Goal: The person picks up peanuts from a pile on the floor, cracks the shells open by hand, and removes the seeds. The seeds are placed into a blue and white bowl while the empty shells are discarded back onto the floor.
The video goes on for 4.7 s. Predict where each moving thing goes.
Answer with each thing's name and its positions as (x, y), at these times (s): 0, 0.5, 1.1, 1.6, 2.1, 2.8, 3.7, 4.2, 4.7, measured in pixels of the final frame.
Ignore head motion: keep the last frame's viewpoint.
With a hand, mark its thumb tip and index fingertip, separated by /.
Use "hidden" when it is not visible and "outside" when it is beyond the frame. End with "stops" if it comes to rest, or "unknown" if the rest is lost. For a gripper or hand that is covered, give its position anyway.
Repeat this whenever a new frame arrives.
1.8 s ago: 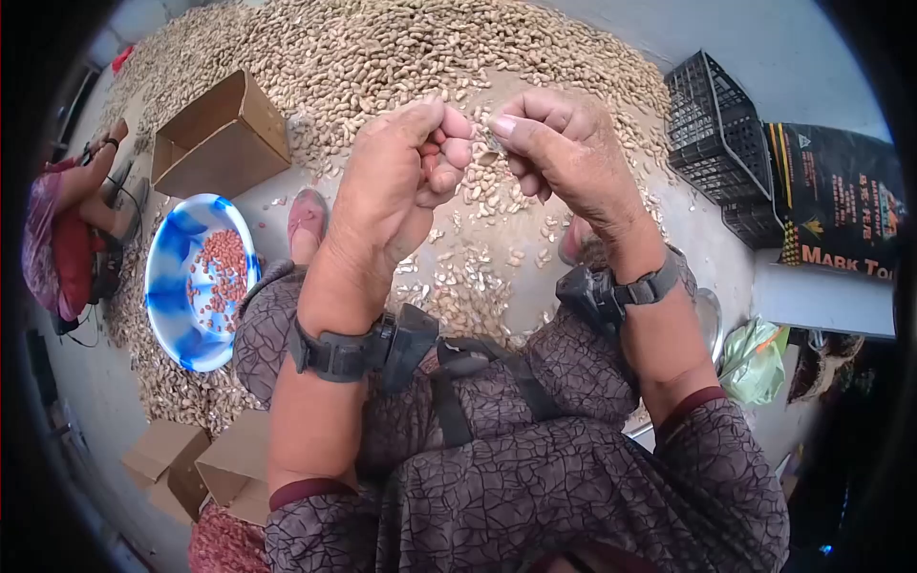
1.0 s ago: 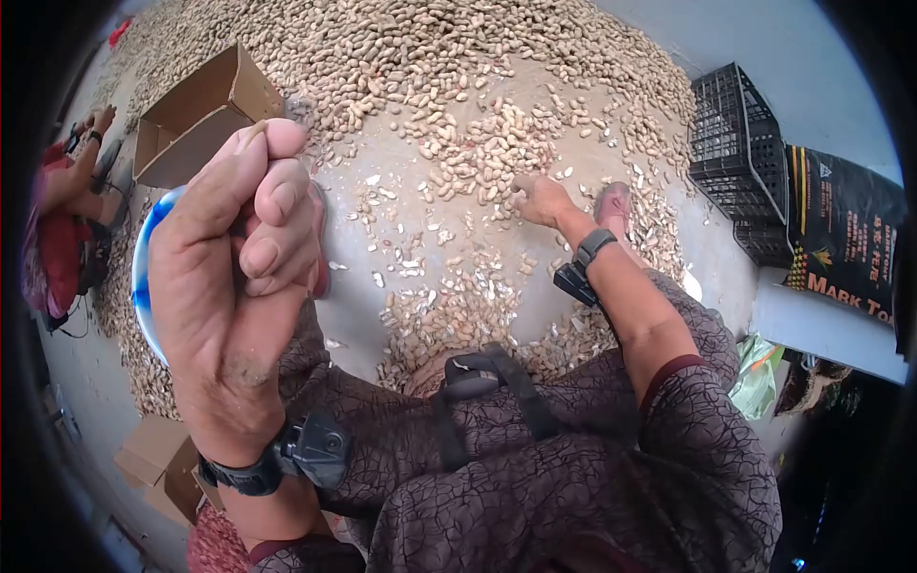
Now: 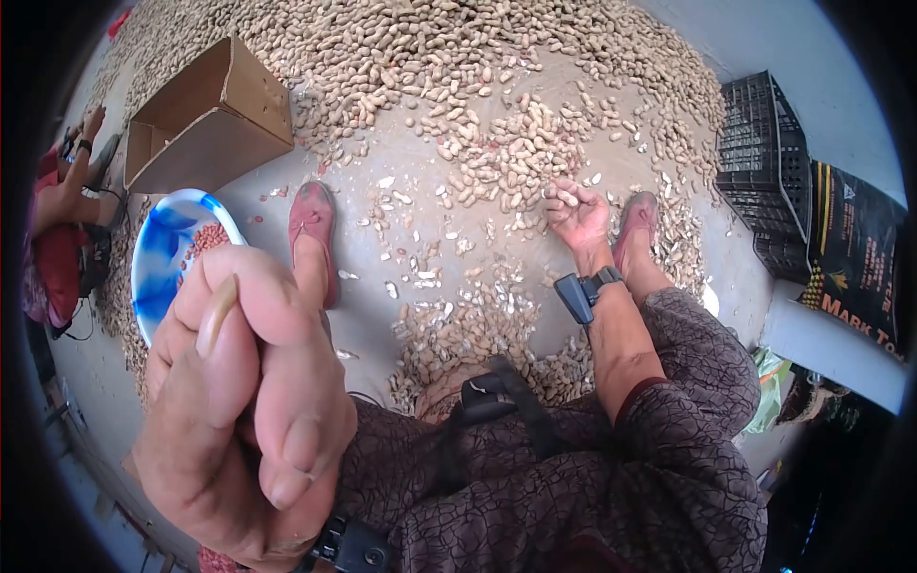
handful of unshelled peanuts: (563, 202) (553, 192) (538, 178) hidden hidden hidden hidden hidden hidden
peanut pod: hidden hidden hidden (585, 185) (657, 230) (715, 268) (721, 238) (684, 196) (644, 190)
left hand: (218, 294)/(263, 303) (214, 285)/(249, 299) (239, 247)/(313, 237) (511, 195)/(540, 206) (631, 235)/(635, 221) (705, 257)/(708, 251) (711, 239)/(678, 210) (655, 195)/(666, 201) (585, 140)/(628, 161)
right hand: (578, 184)/(566, 186) (516, 192)/(513, 179) (538, 155)/(523, 158) (673, 189)/(589, 159) (700, 270)/(663, 231) (744, 299)/(742, 273) (774, 265)/(738, 245) (709, 228)/(688, 230) (696, 206)/(680, 218)

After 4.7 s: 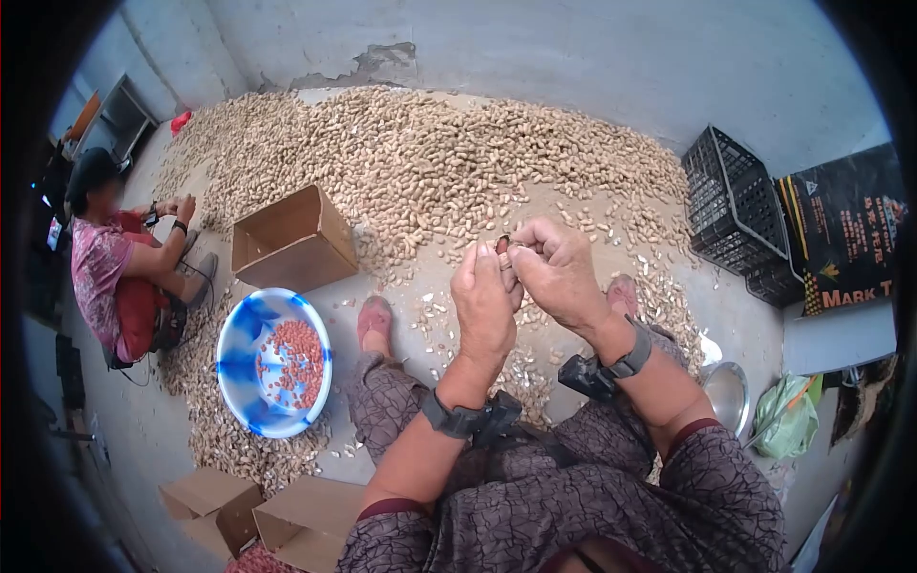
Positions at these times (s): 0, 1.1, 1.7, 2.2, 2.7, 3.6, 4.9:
peanut pod: (503, 254) (529, 253) (523, 265) (533, 255) hidden hidden hidden
left hand: (480, 244)/(502, 246) (509, 240)/(532, 252) (495, 234)/(522, 258) (509, 245)/(526, 258) (486, 225)/(508, 232) (529, 229)/(544, 219) (513, 238)/(536, 234)
right hand: (521, 252)/(514, 258) (543, 256)/(532, 240) (538, 264)/(534, 257) (541, 242)/(535, 245) (558, 199)/(529, 244) (554, 224)/(551, 233) (528, 235)/(519, 227)

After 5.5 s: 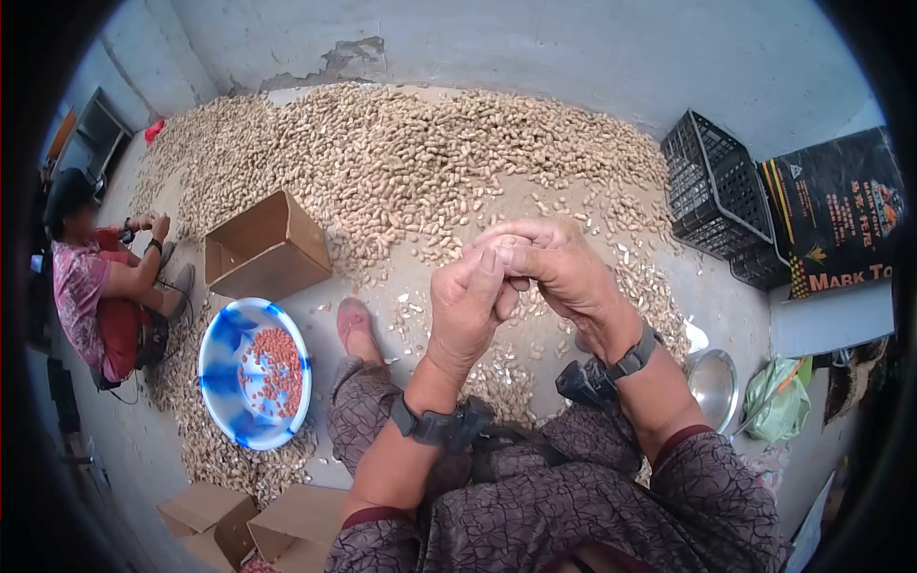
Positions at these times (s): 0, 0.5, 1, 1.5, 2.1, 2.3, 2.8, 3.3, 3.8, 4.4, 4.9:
peanut pod: (500, 249) (498, 239) (494, 243) (484, 243) (479, 253) (478, 253) (480, 244) (499, 242) (498, 265) (497, 265) (473, 251)
left hand: (489, 249)/(522, 247) (481, 232)/(517, 231) (486, 240)/(504, 223) (480, 244)/(497, 234) (472, 252)/(488, 241) (472, 252)/(486, 240) (458, 235)/(484, 227) (492, 233)/(503, 249) (478, 250)/(494, 262) (467, 248)/(486, 262) (460, 242)/(473, 251)
right hand: (498, 253)/(482, 248) (495, 242)/(485, 254) (504, 232)/(501, 248) (489, 234)/(490, 252) (491, 247)/(485, 258) (489, 248)/(483, 263) (509, 218)/(496, 238) (509, 224)/(507, 240) (494, 245)/(498, 256) (505, 231)/(501, 247) (475, 253)/(471, 252)

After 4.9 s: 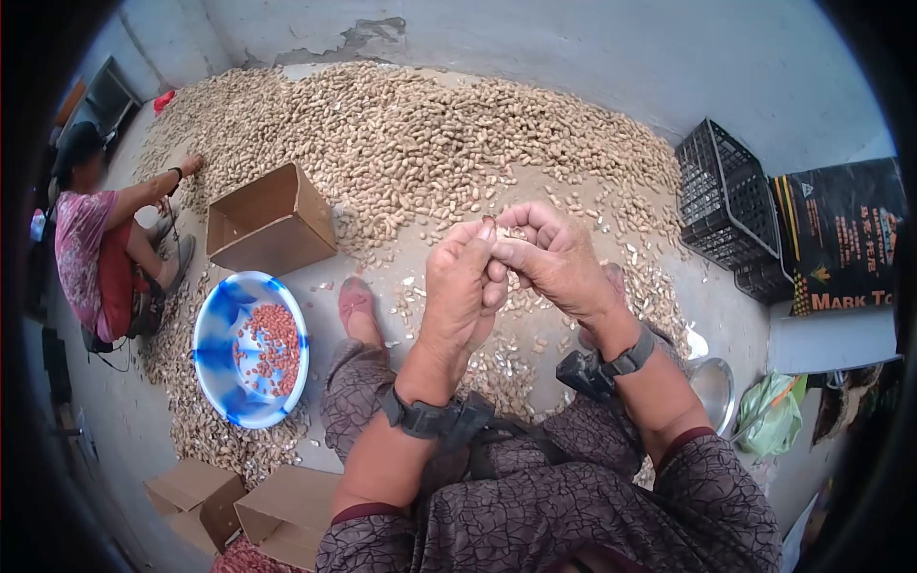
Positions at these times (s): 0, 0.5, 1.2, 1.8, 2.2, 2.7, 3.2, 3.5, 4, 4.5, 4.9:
peanut pod: hidden hidden hidden hidden hidden hidden (520, 256) (514, 249) (492, 254) (495, 244) (507, 232)
left hand: (485, 225)/(497, 235) (491, 217)/(500, 245) (487, 230)/(499, 244) (492, 227)/(507, 242) (500, 233)/(508, 247) (521, 249)/(515, 263) (513, 255)/(511, 265) (503, 248)/(502, 262) (475, 234)/(493, 258) (483, 237)/(499, 256) (495, 228)/(508, 249)
right hand: (502, 237)/(496, 236) (509, 253)/(517, 252) (523, 233)/(513, 242) (529, 225)/(519, 226) (525, 230)/(513, 236) (534, 247)/(534, 251) (528, 256)/(529, 263) (519, 263)/(520, 268) (502, 252)/(508, 259) (503, 245)/(501, 247) (516, 241)/(507, 242)

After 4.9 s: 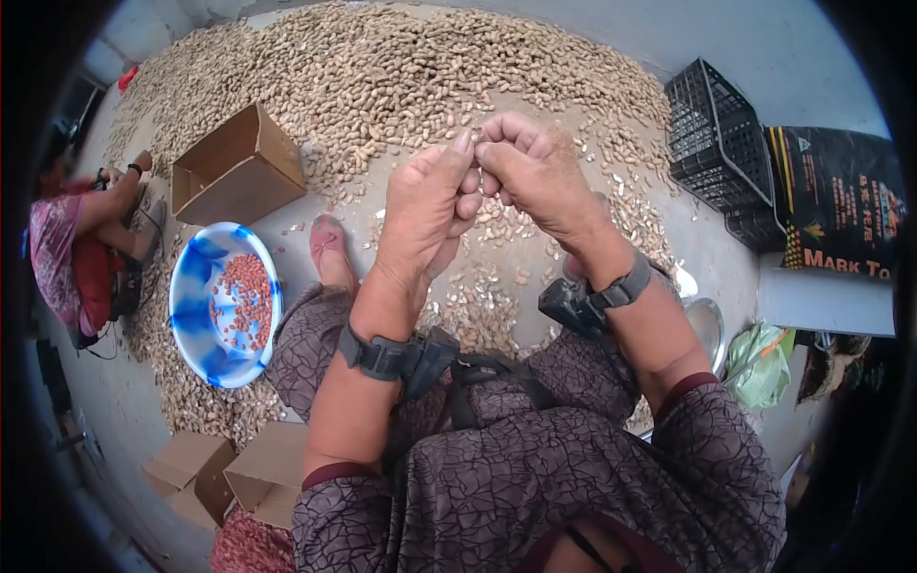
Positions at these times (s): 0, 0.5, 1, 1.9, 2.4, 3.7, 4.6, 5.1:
peanut pod: (476, 140) (469, 144) (483, 149) (499, 197) (500, 204) (496, 231) hidden hidden
handful of red peanut seeds: hidden (452, 191) (462, 204) (466, 232) (467, 241) (434, 213) (367, 211) (375, 215)
left hand: (462, 135)/(478, 160) (451, 141)/(468, 152) (477, 160)/(485, 162) (493, 206)/(507, 210) (489, 215)/(507, 216) (452, 182)/(469, 188) (364, 177)/(389, 191) (372, 189)/(396, 201)
right hand: (487, 150)/(477, 152) (493, 152)/(475, 150) (506, 149)/(496, 150) (516, 213)/(504, 198) (510, 221)/(504, 209) (508, 235)/(512, 233) (518, 216)/(518, 212) (505, 216)/(504, 217)

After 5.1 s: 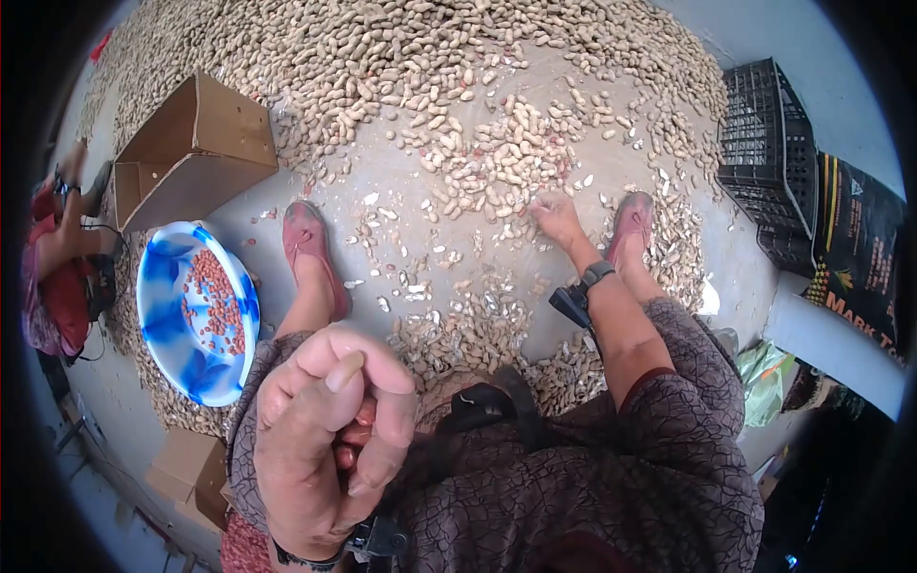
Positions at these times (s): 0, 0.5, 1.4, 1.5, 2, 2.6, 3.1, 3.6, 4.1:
handful of red peanut seeds: (355, 433) (346, 436) (318, 449) (311, 456) (207, 398) hidden hidden hidden hidden
handful of unshelled peanuts: hidden hidden (494, 222) (495, 220) (493, 252) (495, 298) (558, 366) (582, 354) (560, 374)
left hand: (337, 360)/(389, 375) (330, 369)/(386, 386) (297, 376)/(359, 398) (288, 378)/(350, 401) (172, 341)/(204, 350) (107, 325)/(110, 292) (558, 423)/(579, 392) (566, 397)/(616, 375) (527, 433)/(552, 414)
right hand: (530, 212)/(528, 212) (486, 221)/(494, 221) (489, 206)/(491, 210) (487, 204)/(482, 211) (466, 221)/(447, 236) (461, 245)/(446, 278) (537, 306)/(513, 334) (582, 305)/(558, 326) (575, 289)/(550, 311)

